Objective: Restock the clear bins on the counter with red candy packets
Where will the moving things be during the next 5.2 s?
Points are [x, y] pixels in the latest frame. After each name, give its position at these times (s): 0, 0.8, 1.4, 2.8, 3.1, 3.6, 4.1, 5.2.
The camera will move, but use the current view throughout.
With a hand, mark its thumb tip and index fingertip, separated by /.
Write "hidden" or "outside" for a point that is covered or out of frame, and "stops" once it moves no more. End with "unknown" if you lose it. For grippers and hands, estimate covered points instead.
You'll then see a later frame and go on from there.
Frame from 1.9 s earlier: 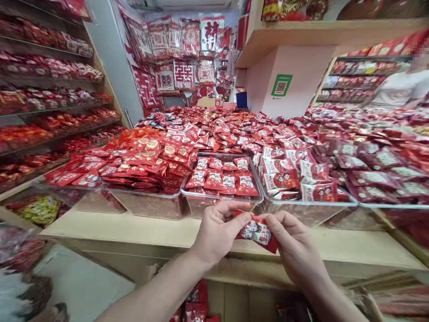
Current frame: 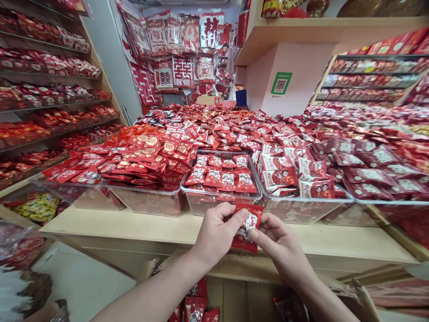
red candy packet with white cartoon label: [247, 227] [242, 221] [201, 157] stops
left hand: [248, 212]/[247, 226] [240, 203]/[242, 220] [248, 223]/[253, 227] [261, 241]/[268, 240] [264, 273]/[274, 271] [270, 292]/[280, 286] [272, 252]/[278, 241] [255, 217]/[252, 217]
right hand: [251, 229]/[253, 228] [254, 249]/[237, 238] [204, 159]/[202, 163] [210, 154]/[207, 154] [220, 162]/[220, 164] unknown

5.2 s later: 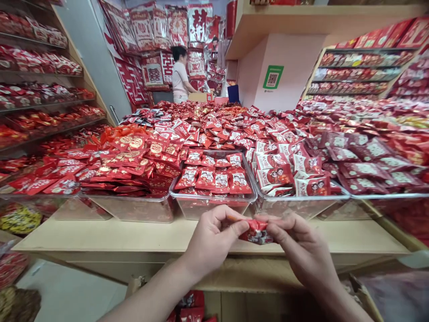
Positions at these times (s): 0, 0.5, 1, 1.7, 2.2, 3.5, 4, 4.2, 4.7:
red candy packet with white cartoon label: [257, 232] [253, 229] [252, 224] [251, 221] [243, 228] [232, 223] [223, 216] [224, 216] [227, 219]
left hand: [250, 223]/[247, 222] [253, 228]/[245, 215] [253, 226]/[255, 218] [249, 224]/[249, 215] [245, 220]/[264, 228] [237, 216]/[252, 232] [221, 205]/[241, 214] [219, 205]/[239, 214] [226, 209]/[242, 221]
right hand: [268, 224]/[271, 233] [257, 232]/[258, 226] [254, 231]/[263, 212] [260, 229]/[265, 215] [247, 248]/[248, 231] [249, 251]/[238, 249] [222, 158]/[219, 161] [215, 163]/[217, 163] [216, 166]/[219, 164]

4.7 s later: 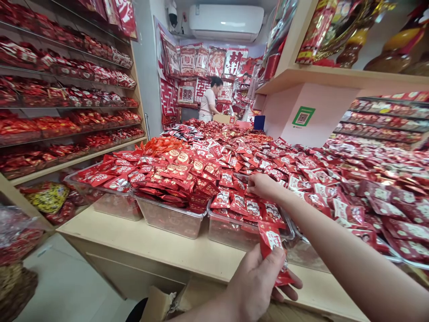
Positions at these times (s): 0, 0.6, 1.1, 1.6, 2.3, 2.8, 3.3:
red candy packet with white cartoon label: [275, 251] [278, 255] [281, 255] [277, 250] [279, 247] [253, 184] [252, 182]
left hand: [280, 241]/[287, 258] [284, 247]/[290, 263] [286, 248]/[291, 265] [275, 239]/[286, 250] [272, 235]/[287, 248] [258, 225]/[281, 245] [279, 242]/[299, 275]
right hand: [247, 189]/[251, 189] [252, 191]/[249, 185] [249, 193]/[252, 192] [273, 212]/[269, 211] [281, 273]/[278, 250] [253, 185]/[250, 188] [253, 186]/[252, 189]

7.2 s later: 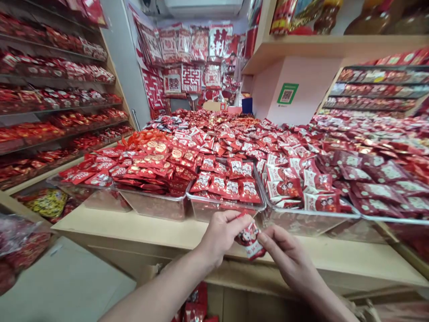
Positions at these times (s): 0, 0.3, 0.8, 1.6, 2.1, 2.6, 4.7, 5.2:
dark red and white candy packet: [252, 242] [257, 241] [268, 239] [314, 158] [318, 172] [316, 180] stops
dark red and white candy packet: [247, 230] [248, 222] [257, 255] [255, 234] [257, 238] [255, 233] hidden hidden
left hand: [253, 216]/[252, 229] [256, 221]/[256, 223] [262, 244]/[252, 217] [256, 233]/[252, 225] [259, 238]/[256, 232] [252, 229]/[249, 213] [255, 243]/[260, 237] [258, 254]/[266, 246]
right hand: [259, 235]/[261, 251] [265, 235]/[266, 250] [269, 234]/[268, 232] [311, 154]/[307, 154] [316, 165]/[314, 166] [317, 173]/[314, 174] unknown

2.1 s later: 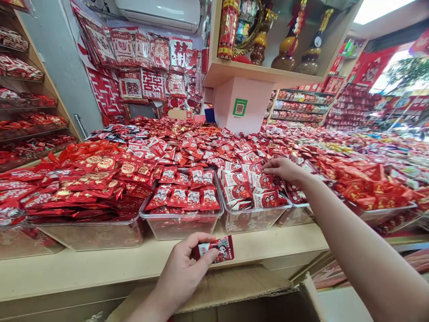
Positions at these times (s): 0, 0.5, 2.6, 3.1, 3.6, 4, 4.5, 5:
dark red and white candy packet: [263, 177] [258, 186] stops
red candy packet with white cartoon label: hidden hidden hidden hidden outside [210, 243] [226, 246] [214, 243]
left hand: [217, 250]/[217, 243] [210, 242]/[209, 226] [214, 256]/[219, 248] [216, 268]/[224, 256] [202, 236]/[209, 230] [209, 240]/[212, 227] [205, 239]/[213, 226] [214, 249]/[203, 217]
right hand: [263, 171]/[262, 171] [260, 179]/[259, 180] unknown

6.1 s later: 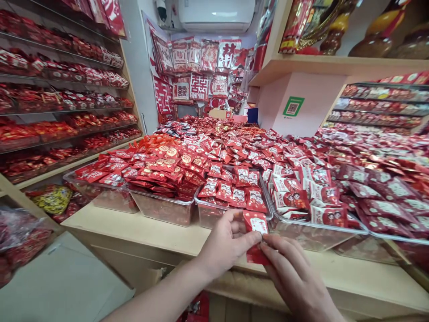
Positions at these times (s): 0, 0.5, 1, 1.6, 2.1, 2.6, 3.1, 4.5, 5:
red candy packet with white cartoon label: [257, 235] [225, 170] [233, 174] [236, 172] [237, 176] [240, 178] [240, 172] [239, 175] [252, 173]
left hand: [257, 229]/[251, 212] [215, 179]/[221, 177] [226, 182]/[233, 173] [226, 183]/[229, 174] [231, 181]/[232, 177] [233, 182]/[233, 179] [233, 179]/[231, 174] [236, 177]/[232, 171] [242, 200]/[245, 191]
right hand: [272, 263]/[261, 250] [229, 172]/[229, 174] [240, 186]/[239, 178] [237, 178]/[240, 176] [238, 179]/[240, 175] [240, 182]/[245, 180] [240, 175]/[242, 174] [240, 176]/[239, 173] [252, 206]/[250, 210]

